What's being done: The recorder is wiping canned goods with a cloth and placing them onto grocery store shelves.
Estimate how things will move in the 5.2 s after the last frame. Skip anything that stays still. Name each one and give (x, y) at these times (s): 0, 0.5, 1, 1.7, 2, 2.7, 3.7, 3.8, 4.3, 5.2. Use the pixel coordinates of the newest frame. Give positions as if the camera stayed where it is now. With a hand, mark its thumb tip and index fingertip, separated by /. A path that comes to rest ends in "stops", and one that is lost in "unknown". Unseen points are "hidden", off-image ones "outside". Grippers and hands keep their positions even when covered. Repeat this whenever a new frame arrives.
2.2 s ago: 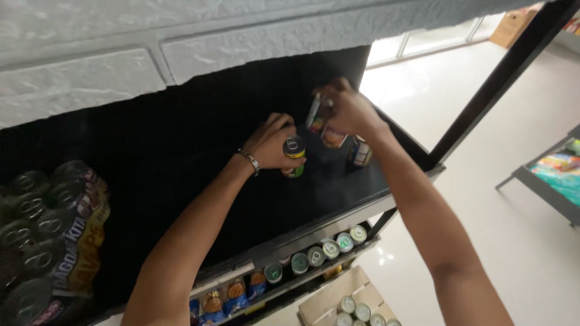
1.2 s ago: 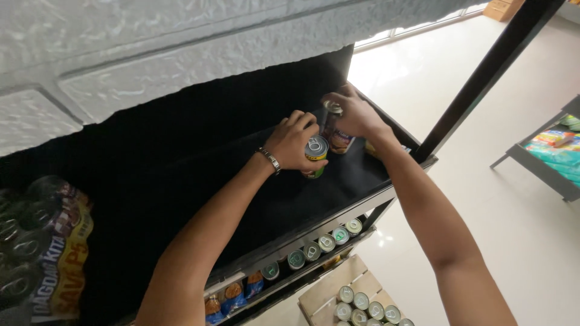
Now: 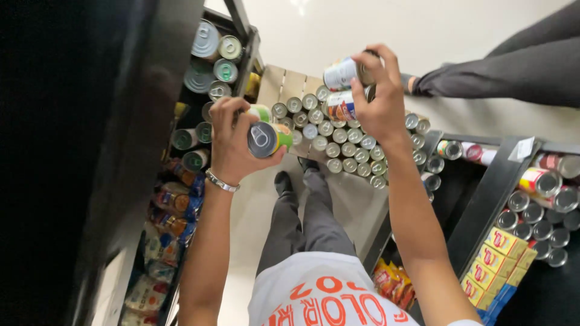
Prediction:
green and yellow can with silver lid: (269, 139) (289, 129) (294, 128) (295, 131) (283, 137) stops
green and yellow can with gold lid: (256, 114) (276, 124) (279, 122) (280, 126) (277, 125) (263, 128) stops
white-labelled can: (347, 73) (348, 122) (321, 140) (319, 135) (308, 145) stops
orange, blue and white can: (344, 106) (347, 126) (316, 136) (317, 135) (328, 142) (336, 144) (322, 143) (321, 144) (324, 146) (315, 161)
left hand: (283, 143)/(257, 123) (300, 128)/(284, 121) (303, 132)/(290, 120) (296, 137)/(290, 122) (288, 135)/(289, 119) (310, 168)/(312, 167) (307, 147)/(315, 148) (306, 147)/(315, 149) (310, 153)/(319, 155) (314, 174)/(325, 179)
right hand: (354, 82)/(354, 59) (353, 126)/(356, 113) (317, 140)/(317, 131) (318, 138)/(320, 127) (329, 147)/(332, 143) (333, 149)/(339, 144) (308, 149)/(314, 145) (307, 151)/(313, 144) (322, 152)/(325, 141) (335, 169)/(339, 152)

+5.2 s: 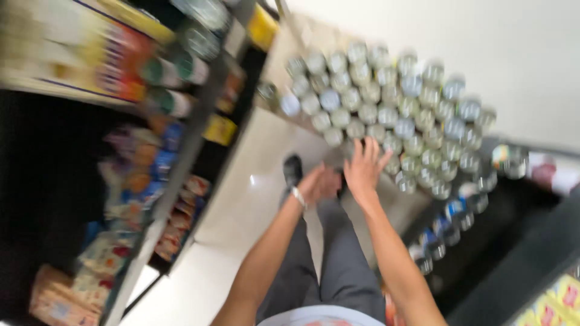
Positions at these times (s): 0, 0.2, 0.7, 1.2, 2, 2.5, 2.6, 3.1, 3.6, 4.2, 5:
green and yellow can with gold lid: (266, 93) (266, 93) (266, 93) (266, 93) (266, 93) (263, 96) (262, 96) (257, 99) (263, 99) (238, 98) (238, 98)
blue and yellow can: hidden hidden hidden hidden hidden (178, 19) (258, 26) (320, 28) (314, 53) (293, 42) (293, 42)
left hand: (319, 162)/(334, 170) (293, 176)/(299, 169) (22, 180)/outside unknown
right hand: (347, 162)/(357, 141) (345, 166)/(359, 137) (122, 97)/outside unknown

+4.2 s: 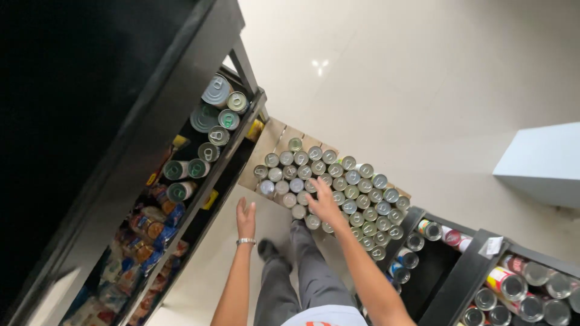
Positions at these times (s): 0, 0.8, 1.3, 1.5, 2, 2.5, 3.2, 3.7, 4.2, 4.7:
green and yellow can with silver lid: (266, 187) (266, 187) (266, 187) (266, 187) (266, 187) (266, 187) (295, 170) (293, 179) (311, 280) (254, 266)
purple and grey striped cloth: outside outside outside outside outside (319, 284) (343, 241) (342, 246) (314, 278) (345, 228)
left hand: (254, 202)/(242, 196) outside outside outside outside (301, 286)/(288, 253) (298, 183)/(284, 169) (302, 186)/(285, 176) (301, 267)/(305, 261) (272, 292)/(249, 243)
right hand: (305, 195)/(310, 178) outside outside outside outside (326, 289)/(333, 274) (347, 241)/(349, 237) (343, 250)/(342, 250) (314, 299)/(312, 278) (352, 251)/(355, 233)

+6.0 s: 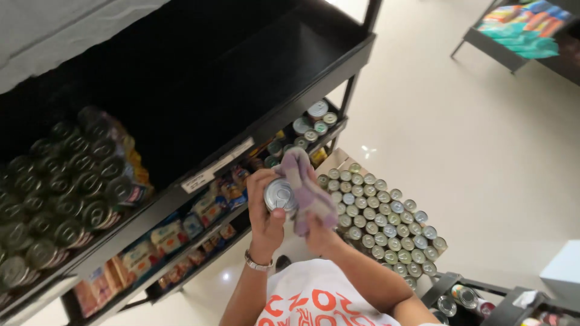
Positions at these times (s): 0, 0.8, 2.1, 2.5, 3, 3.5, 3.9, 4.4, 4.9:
green and yellow can with silver lid: (281, 197) (287, 226) (140, 242) (128, 179) (161, 187) stops
purple and grey striped cloth: (308, 190) (292, 191) (201, 239) (193, 242) (206, 233) (249, 225) (358, 212) (406, 225) (382, 239)
left hand: (281, 215)/(284, 182) (289, 254)/(276, 213) (129, 264)/(82, 250) (124, 187)/(91, 174) (130, 186)/(114, 188) (174, 173)/(149, 155) (332, 178)/(331, 156) (340, 197)/(339, 186) (330, 191)/(327, 173)
right hand: (302, 207)/(299, 184) (306, 185)/(307, 204) (208, 223)/(204, 223) (205, 224)/(198, 227) (216, 217)/(207, 222) (261, 208)/(262, 211) (361, 213)/(363, 208) (402, 223)/(407, 223) (384, 240)/(384, 242)

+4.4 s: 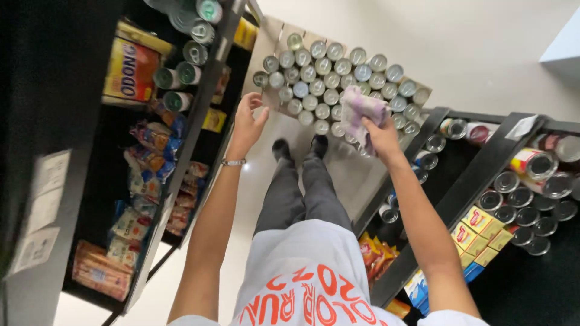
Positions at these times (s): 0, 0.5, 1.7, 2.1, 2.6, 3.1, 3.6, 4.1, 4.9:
green and yellow can with gold lid: (260, 80) (264, 70) (329, 99) (310, 148) (318, 117) (279, 117) (285, 106) (308, 79) (282, 128)
purple and grey striped cloth: (362, 116) (345, 125) (384, 140) (374, 179) (382, 49) (327, 71) (335, 105) (347, 104) (321, 106)
left hand: (268, 109)/(260, 94) (270, 80)/(255, 57) (344, 141)/(334, 86) (326, 226)/(313, 174) (322, 193)/(265, 129) (259, 210)/(248, 117) (306, 207)/(276, 110) (254, 193)/(246, 131) (232, 245)/(271, 125)
right hand: (356, 117)/(366, 110) (347, 127)/(349, 126) (363, 150)/(388, 115) (435, 193)/(387, 171) (363, 96)/(363, 58) (337, 104)/(321, 59) (348, 124)/(333, 98) (350, 143)/(350, 99) (341, 98)/(308, 82)

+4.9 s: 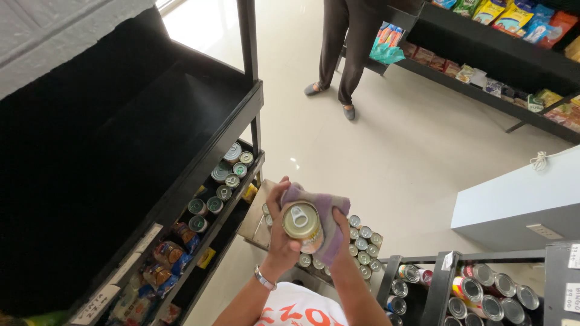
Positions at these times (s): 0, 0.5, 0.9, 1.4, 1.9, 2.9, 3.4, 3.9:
green and yellow can with gold lid: (303, 225) (291, 215) (250, 229) (206, 265) (183, 302) (62, 246) (55, 277) (55, 277)
purple and grey striped cloth: (324, 217) (315, 226) (292, 254) (260, 268) (193, 295) (172, 274) (284, 287) (474, 279)
left hand: (298, 245)/(309, 199) (300, 239)/(285, 198) (262, 258)/(227, 215) (200, 296)/(148, 281) outside (16, 305)/(2, 288) outside/(155, 288) (353, 260)/(343, 229)
right hand: (336, 211)/(315, 204) (329, 212)/(303, 206) (309, 241)/(293, 232) (273, 240)/(265, 239) (189, 323)/(187, 299) (173, 289)/(196, 261) (281, 300)/(290, 259) (466, 288)/(495, 265)

